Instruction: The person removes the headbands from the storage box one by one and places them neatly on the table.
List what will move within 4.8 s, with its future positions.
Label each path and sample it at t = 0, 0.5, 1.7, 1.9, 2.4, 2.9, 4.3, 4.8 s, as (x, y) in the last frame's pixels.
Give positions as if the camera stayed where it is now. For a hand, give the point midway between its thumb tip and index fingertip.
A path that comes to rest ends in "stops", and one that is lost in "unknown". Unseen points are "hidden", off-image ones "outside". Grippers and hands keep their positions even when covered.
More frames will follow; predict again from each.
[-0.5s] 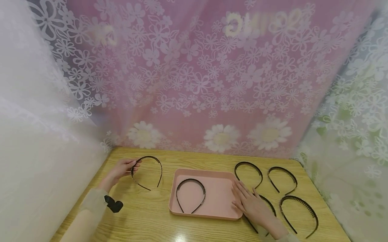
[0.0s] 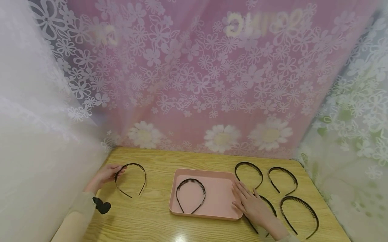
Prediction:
black toothed headband: (131, 179) (129, 182) (122, 180) stops
left hand: (128, 167) (127, 170) (123, 167) (126, 161) (147, 150) (163, 152) (196, 174) (196, 178)

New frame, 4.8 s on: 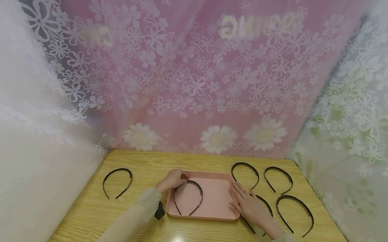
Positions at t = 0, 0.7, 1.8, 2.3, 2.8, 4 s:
black toothed headband: (189, 196) (188, 196) (188, 183) (178, 179) (164, 178) (153, 184)
left hand: (192, 179) (194, 178) (190, 165) (180, 162) (167, 160) (157, 168)

